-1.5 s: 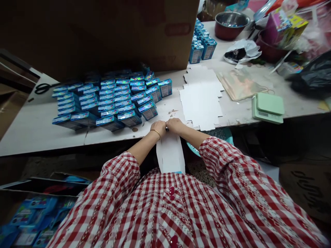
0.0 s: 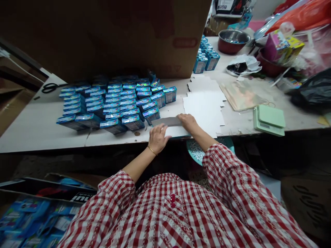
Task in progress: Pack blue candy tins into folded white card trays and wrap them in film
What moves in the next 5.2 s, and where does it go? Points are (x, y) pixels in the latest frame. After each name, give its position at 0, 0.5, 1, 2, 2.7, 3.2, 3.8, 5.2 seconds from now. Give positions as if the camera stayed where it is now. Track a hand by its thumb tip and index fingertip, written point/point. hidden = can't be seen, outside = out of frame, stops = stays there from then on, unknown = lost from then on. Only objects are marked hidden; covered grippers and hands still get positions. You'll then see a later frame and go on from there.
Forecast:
white and blue card tray: (170, 128) (171, 131) (171, 135) (171, 125) (171, 125) (172, 128) stops
three blue candy tins: (150, 112) (150, 112) (150, 112) (150, 112) (148, 114) (169, 110) (173, 114) (169, 110)
left hand: (170, 135)/(167, 127) (165, 128)/(164, 124) (163, 130)/(166, 128) (160, 129)/(156, 125) (145, 129)/(143, 123) (167, 129)/(161, 116) (170, 129)/(166, 113) (167, 129)/(163, 114)
right hand: (180, 120)/(178, 119) (180, 127)/(178, 123) (178, 123)/(176, 124) (176, 119)/(183, 110) (149, 123)/(140, 105) (172, 119)/(169, 98) (174, 124)/(172, 102) (174, 120)/(166, 111)

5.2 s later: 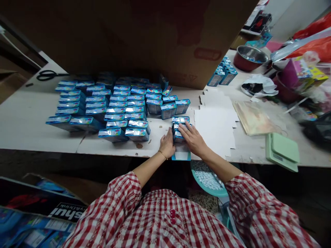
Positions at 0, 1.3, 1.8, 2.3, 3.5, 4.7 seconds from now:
single blue candy tin: (182, 106) (182, 141) (176, 140) stops
pair of blue candy tins: (169, 107) (169, 107) (169, 107) (169, 107) (196, 115) (171, 151)
left hand: (173, 145)/(171, 127) (172, 146)/(168, 131) (167, 146)/(170, 131) (171, 137)/(166, 126) (166, 146)/(164, 135) (166, 154)/(164, 140)
right hand: (184, 138)/(177, 127) (189, 145)/(184, 134) unknown

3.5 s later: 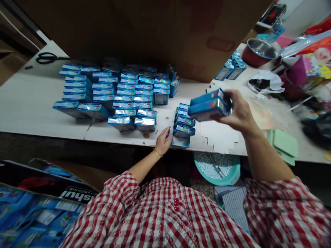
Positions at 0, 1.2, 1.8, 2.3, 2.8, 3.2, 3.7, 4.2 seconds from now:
pair of blue candy tins: (208, 106) (180, 141) (185, 142) stops
clear plastic film sleeve: hidden hidden hidden hidden (256, 115) (232, 101) (191, 122) (187, 144)
left hand: (173, 136)/(171, 126) (174, 144)/(172, 130) (190, 144)/(183, 123) (188, 136)/(184, 121) (186, 138)/(187, 121) (204, 136)/(199, 123) (188, 123)/(187, 123) (174, 156)/(176, 154)
right hand: (207, 117)/(215, 94) (181, 149)/(179, 129) (179, 108)/(183, 96) (194, 119)/(193, 109) (253, 124)/(252, 125) (235, 108)/(232, 114) (196, 138)/(191, 136) (178, 155)/(183, 156)

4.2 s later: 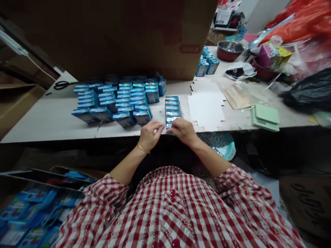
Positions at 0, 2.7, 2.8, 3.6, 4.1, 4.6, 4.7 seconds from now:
clear plastic film sleeve: (172, 117) (172, 100) (173, 102) (174, 105) stops
left hand: (164, 126)/(165, 127) (164, 111)/(165, 111) (164, 113)/(165, 113) (165, 114)/(165, 113) (166, 116)/(166, 118) (165, 119)/(164, 119) (164, 119)/(164, 119)

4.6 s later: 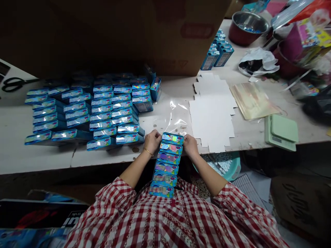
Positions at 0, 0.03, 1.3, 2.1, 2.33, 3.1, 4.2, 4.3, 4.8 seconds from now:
three blue candy tins: (170, 148) (170, 148) (170, 148) (170, 148) (170, 148) (170, 148) (170, 148) (170, 148) (164, 144)
clear plastic film sleeve: (174, 117) (174, 118) (171, 114) (170, 112) (171, 112) (169, 122) (167, 129) (167, 132) (167, 150)
left hand: (160, 136)/(160, 137) (160, 137)/(160, 137) (159, 127)/(160, 129) (159, 124)/(160, 125) (159, 125)/(160, 125) (157, 135)/(154, 130) (154, 148)/(156, 149) (153, 156)/(155, 155) (154, 170)/(156, 171)
right hand: (182, 140)/(183, 142) (182, 141)/(183, 143) (182, 132)/(180, 134) (182, 129)/(179, 130) (182, 130)/(180, 131) (178, 138)/(177, 133) (180, 153)/(179, 156) (181, 161)/(179, 164) (183, 173)/(181, 176)

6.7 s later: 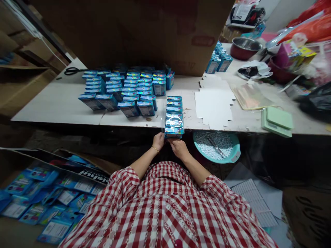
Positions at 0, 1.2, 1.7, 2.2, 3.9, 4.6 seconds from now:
white and blue card tray: (174, 123) (174, 122) (172, 124) (175, 123) (57, 108) (57, 108)
three blue candy tins: (174, 105) (180, 106) (181, 110) (184, 110) (60, 95) (60, 95)
single blue candy tin: (174, 116) (171, 116) (170, 117) (172, 117) (52, 105) (52, 105)
pair of blue candy tins: (174, 127) (164, 125) (159, 124) (161, 123) (47, 115) (47, 115)
clear plastic film sleeve: (174, 118) (172, 118) (171, 120) (174, 119) (56, 103) (56, 103)
left hand: (166, 133)/(166, 138) (155, 127)/(156, 129) (153, 125)/(151, 123) (152, 123)/(149, 122) (17, 109)/(12, 109) (173, 133)/(175, 132)
right hand: (170, 141)/(168, 143) (185, 100)/(189, 101) (190, 115)/(191, 115) (189, 113)/(190, 114) (54, 78)/(51, 79) (212, 136)/(210, 122)

